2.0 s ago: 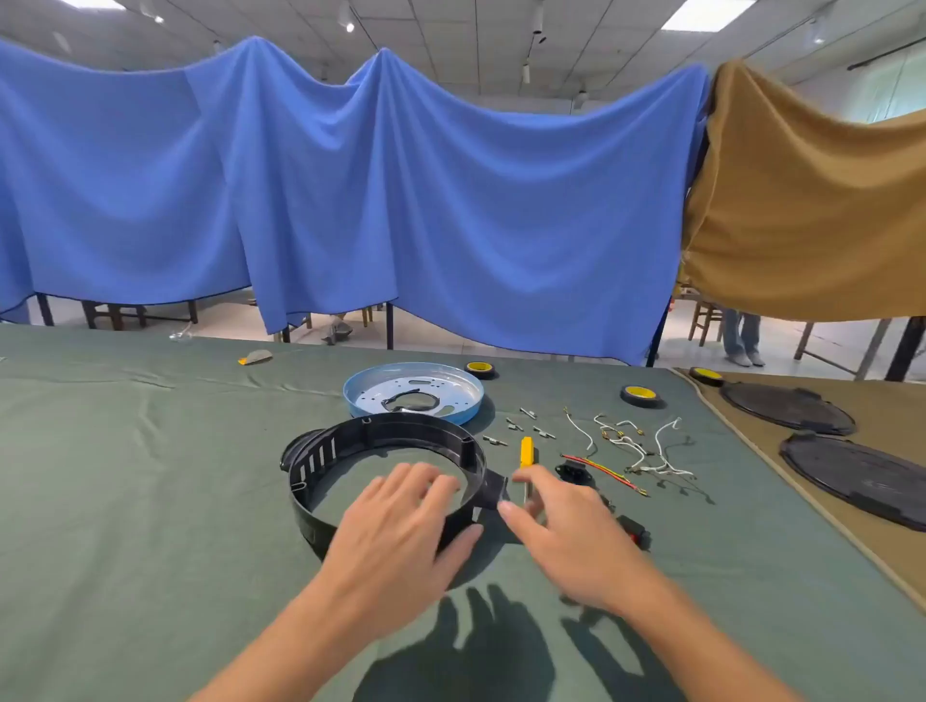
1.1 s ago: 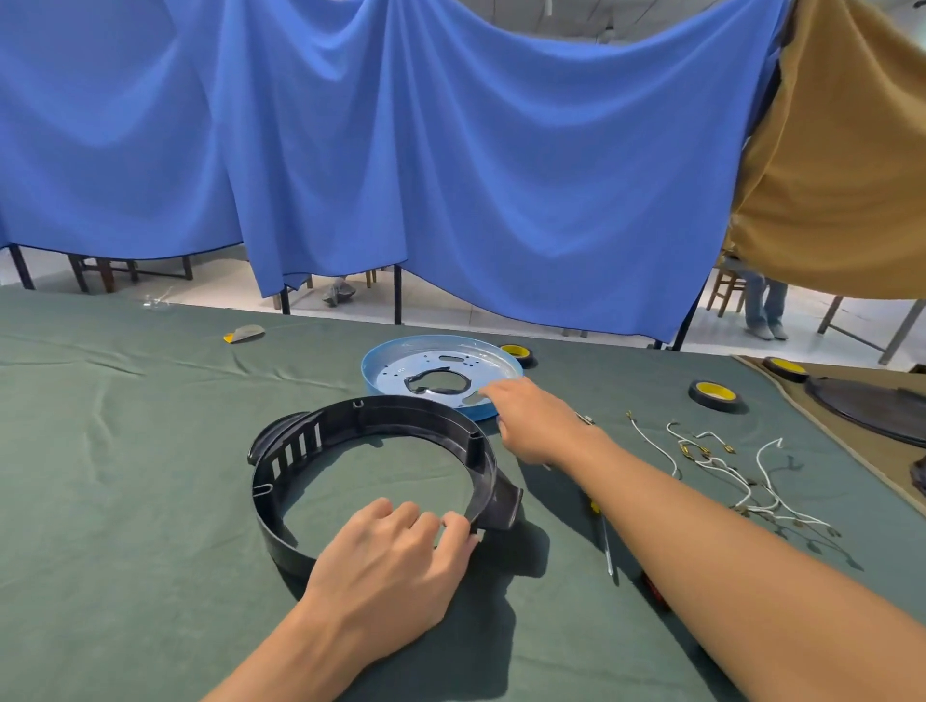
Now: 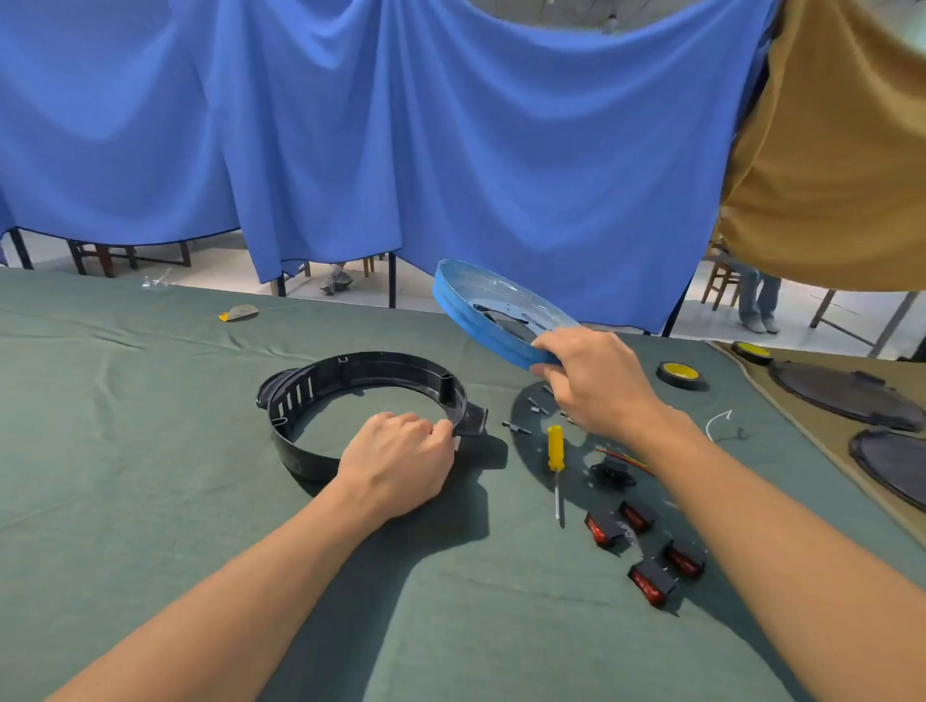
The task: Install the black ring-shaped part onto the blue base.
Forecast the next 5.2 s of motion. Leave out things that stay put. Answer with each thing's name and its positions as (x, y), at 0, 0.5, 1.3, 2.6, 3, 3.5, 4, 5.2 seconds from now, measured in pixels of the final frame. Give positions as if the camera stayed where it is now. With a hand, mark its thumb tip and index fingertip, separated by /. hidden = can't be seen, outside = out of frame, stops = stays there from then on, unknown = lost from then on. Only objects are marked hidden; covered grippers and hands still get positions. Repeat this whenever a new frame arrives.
black plastic ring: (369, 412) (367, 416) (346, 423) (365, 374) (372, 379) (379, 375) (462, 296) (497, 362)
round blue base: (506, 317) (562, 330) (567, 465) (412, 514) (407, 524) (424, 490) stops
left hand: (448, 439)/(425, 451) (464, 377)/(453, 380) (449, 381)/(456, 416) (384, 362)/(379, 356) (401, 376)/(399, 371) (408, 373)/(405, 367) (442, 290)/(447, 295) (394, 340)/(417, 355)
right hand: (535, 360)/(531, 355) (611, 345)/(591, 337) (671, 401)/(645, 414) (517, 446)/(526, 458) (466, 465)/(486, 433) (474, 438)/(487, 412) (518, 365)/(510, 363) (567, 387)/(567, 388)

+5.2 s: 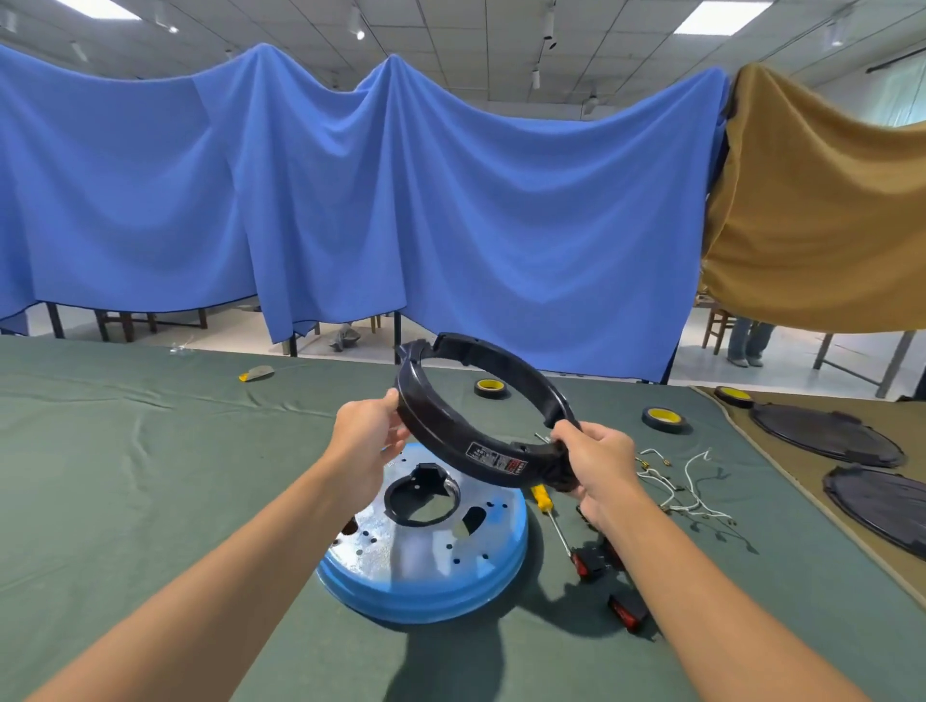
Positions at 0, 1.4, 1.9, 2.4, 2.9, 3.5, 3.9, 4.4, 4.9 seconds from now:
black plastic ring: (485, 411) (426, 489) (428, 491) (430, 488) (429, 493) stops
left hand: (397, 395)/(417, 407) (339, 452)/(338, 474) (335, 451)/(348, 473) (333, 437)/(347, 473) (336, 436)/(351, 471) (336, 434)/(347, 466) (335, 427)/(339, 459) (336, 409)/(350, 453) (335, 418)/(341, 461)
right hand: (550, 432)/(550, 433) (505, 448)/(496, 450) (504, 455)/(492, 458) (508, 444)/(498, 439) (507, 452)/(504, 446) (507, 453)/(510, 446) (508, 450)/(509, 442) stops

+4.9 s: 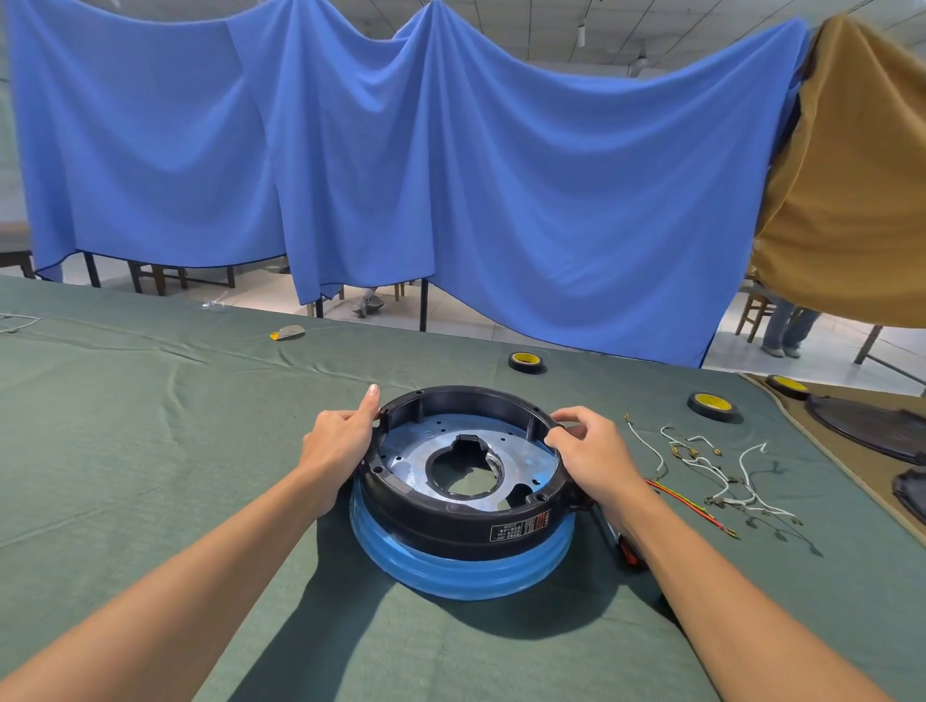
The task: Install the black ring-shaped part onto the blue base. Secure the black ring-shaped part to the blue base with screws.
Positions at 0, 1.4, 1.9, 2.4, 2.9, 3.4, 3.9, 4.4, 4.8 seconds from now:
black plastic ring: (464, 469) (462, 470) (433, 482) (431, 480) (425, 477) (411, 471) stops
round blue base: (462, 508) (460, 506) (427, 520) (425, 517) (418, 513) (412, 503) stops
left hand: (373, 383)/(376, 427) (539, 436)/(479, 419) (545, 429)/(459, 424) (542, 446)/(460, 433) (531, 423)/(443, 414) (530, 441)/(444, 411) (523, 437)/(444, 418) (504, 428)/(457, 433) (491, 430)/(458, 427)
right hand: (549, 427)/(547, 415) (550, 453)/(565, 428) (516, 487)/(554, 463) (507, 501)/(539, 490) (532, 478)/(517, 484) (560, 459)/(554, 474) (561, 444)/(546, 444) (550, 442)/(539, 445) (546, 441)/(536, 443)

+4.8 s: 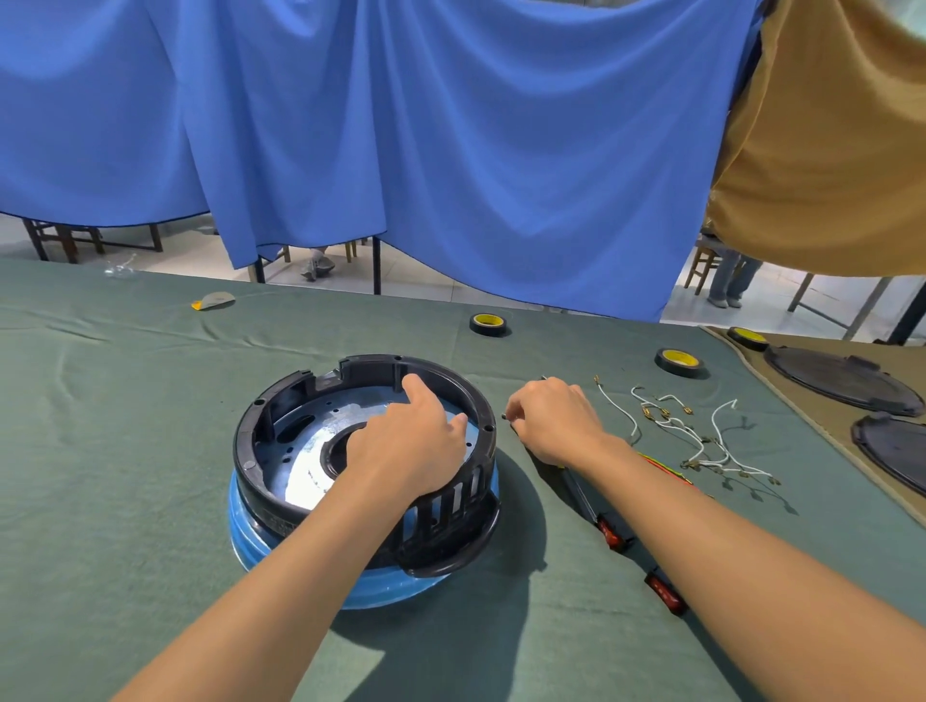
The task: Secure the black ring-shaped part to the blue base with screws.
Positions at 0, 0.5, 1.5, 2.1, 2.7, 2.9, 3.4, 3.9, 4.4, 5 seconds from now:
small metal screw: (508, 418) (501, 419) (480, 421) (485, 423) (489, 429) (489, 429) hidden hidden hidden hidden
left hand: (454, 406)/(416, 405) (458, 406)/(421, 408) (462, 405)/(418, 409) (462, 406)/(415, 401) (463, 407)/(420, 409) (457, 401)/(422, 410) (521, 493)/(440, 415) (489, 462)/(442, 433) (481, 444)/(474, 423) (519, 545)/(484, 433)
right hand: (514, 412)/(504, 413) (506, 419)/(501, 419) (480, 418)/(475, 415) (485, 409)/(478, 412) (485, 424)/(490, 418) (486, 424)/(490, 415) (485, 428)/(502, 418) (493, 436)/(500, 421) (518, 446)/(513, 450) (517, 443)/(510, 455)

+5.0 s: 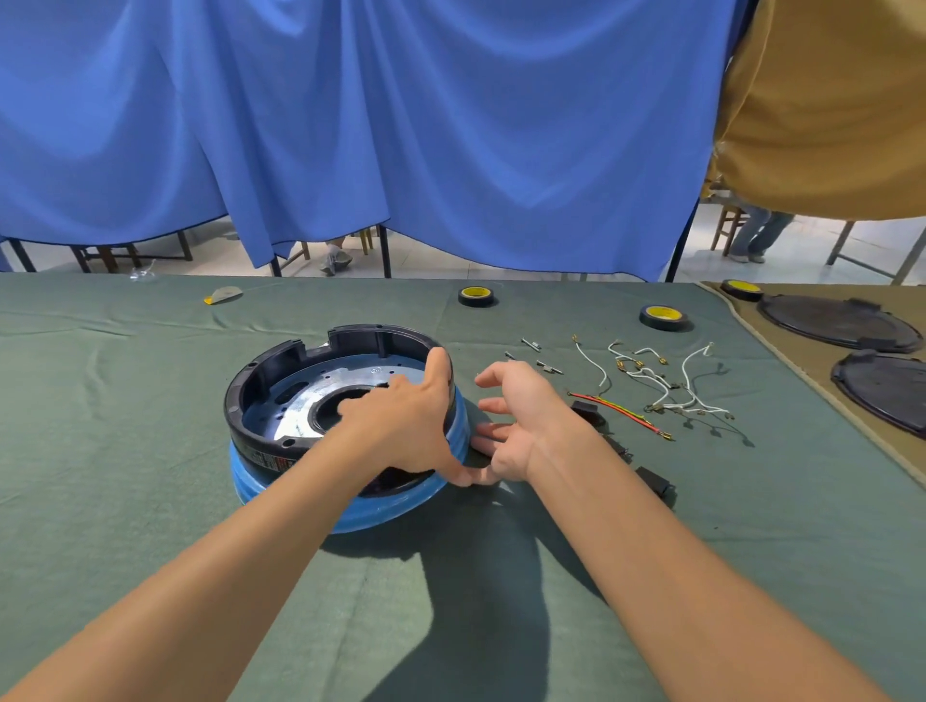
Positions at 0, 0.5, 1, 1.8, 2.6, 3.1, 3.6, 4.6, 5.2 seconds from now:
black plastic ring: (342, 408) (342, 407) (336, 401) (332, 400) (346, 333) (378, 317) (337, 401) (357, 424) (368, 400)
round blue base: (350, 444) (349, 445) (350, 440) (346, 434) (394, 371) (443, 310) (401, 343) (357, 364) (367, 343)
left hand: (474, 481)/(442, 386) (459, 467)/(445, 379) (464, 425)/(436, 367) (433, 366)/(429, 355) (430, 291)/(410, 279) (369, 251)/(359, 248) (289, 352)/(291, 346) (284, 385)/(294, 410) (317, 374)/(318, 394)
right hand: (471, 393)/(469, 405) (467, 377)/(462, 395) (468, 426)/(449, 407) (452, 419)/(440, 407) (461, 312)/(442, 299) (401, 197)/(431, 267) (281, 301)/(292, 318) (367, 320)/(377, 346) (484, 375)/(473, 366)

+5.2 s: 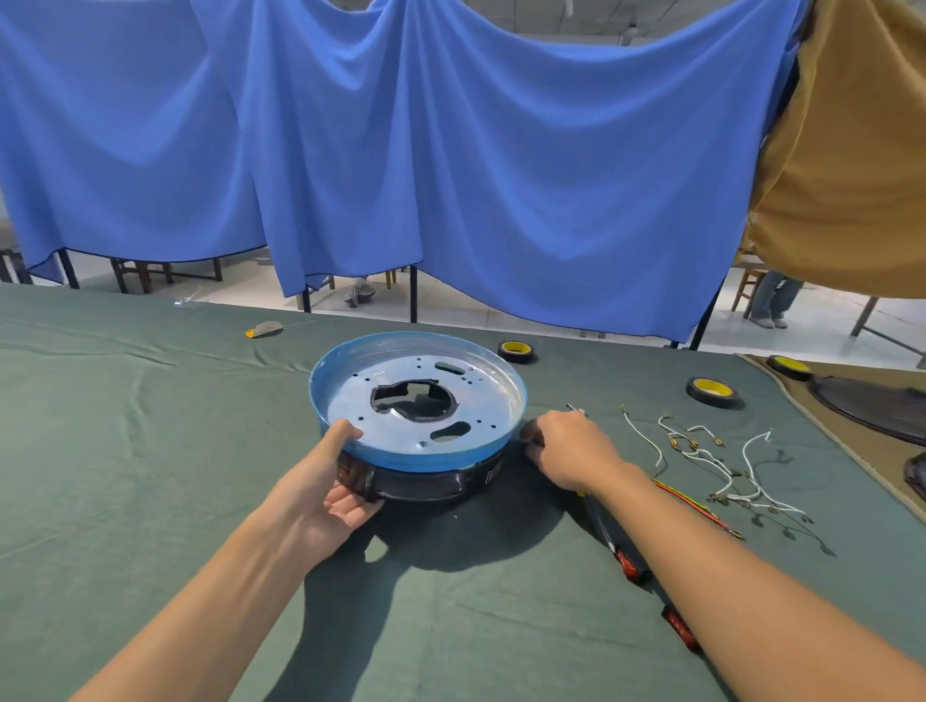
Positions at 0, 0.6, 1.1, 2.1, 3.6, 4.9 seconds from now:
black plastic ring: (420, 463) (417, 464) (408, 485) (442, 516) stops
round blue base: (418, 400) (416, 401) (424, 408) (463, 436) (463, 462) (451, 453)
small metal screw: hidden (495, 371) hidden hidden (353, 432) hidden
left hand: (371, 432)/(367, 452) (371, 421)/(364, 454) (364, 446)/(362, 475) (358, 452)/(374, 500) (342, 442)/(379, 507) (351, 450)/(369, 502)
right hand: (533, 442)/(520, 430) (530, 370)/(490, 363) (395, 480)/(412, 468) (391, 464)/(427, 491) (354, 415)/(352, 419) (349, 443)/(359, 452)

